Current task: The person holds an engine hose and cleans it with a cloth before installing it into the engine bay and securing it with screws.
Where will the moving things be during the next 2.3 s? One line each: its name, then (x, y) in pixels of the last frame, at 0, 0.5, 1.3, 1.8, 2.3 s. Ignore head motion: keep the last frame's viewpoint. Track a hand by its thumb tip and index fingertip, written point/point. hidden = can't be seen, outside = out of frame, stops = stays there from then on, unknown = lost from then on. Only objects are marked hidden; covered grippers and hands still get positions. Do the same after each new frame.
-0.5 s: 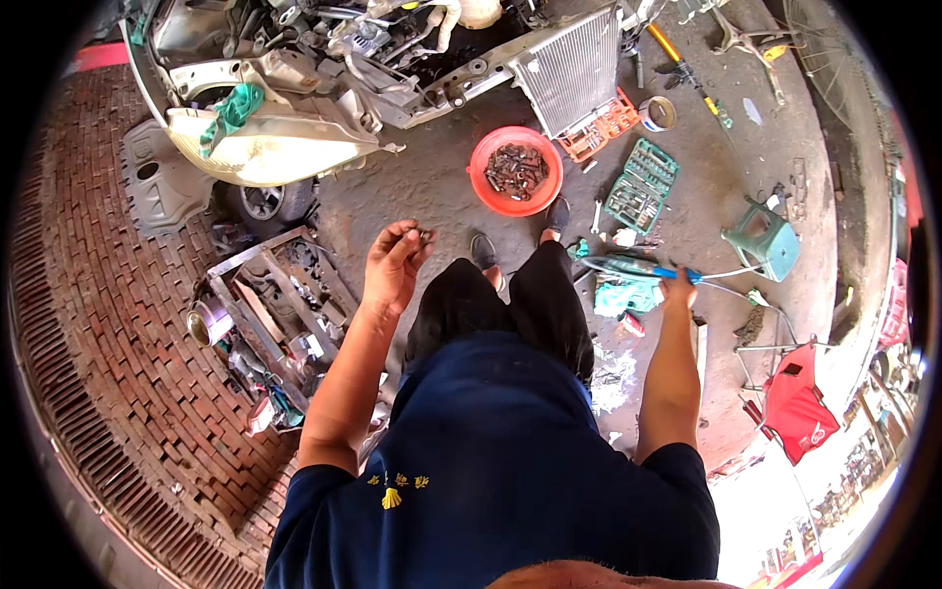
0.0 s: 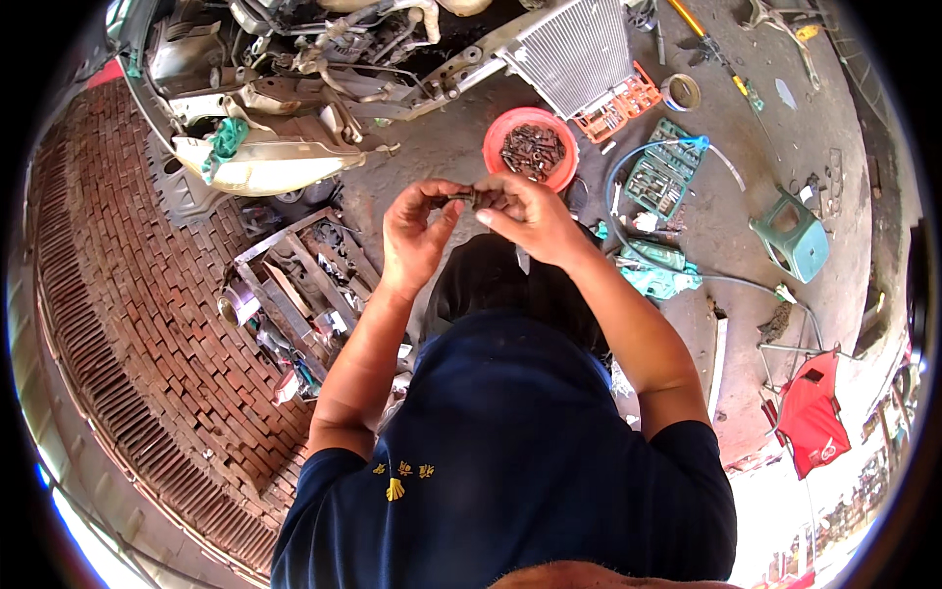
small dark metal engine fitting: (469, 196) (447, 96) hidden hidden hidden
left hand: (457, 205)/(454, 188) (264, 164)/(247, 151) (233, 164)/(224, 150) (232, 175)/(224, 155) (223, 161)/(212, 144)
right hand: (488, 213)/(484, 194) (440, 101)/(445, 99) (415, 73)/(419, 75) (415, 73)/(416, 76) (406, 71)/(408, 75)

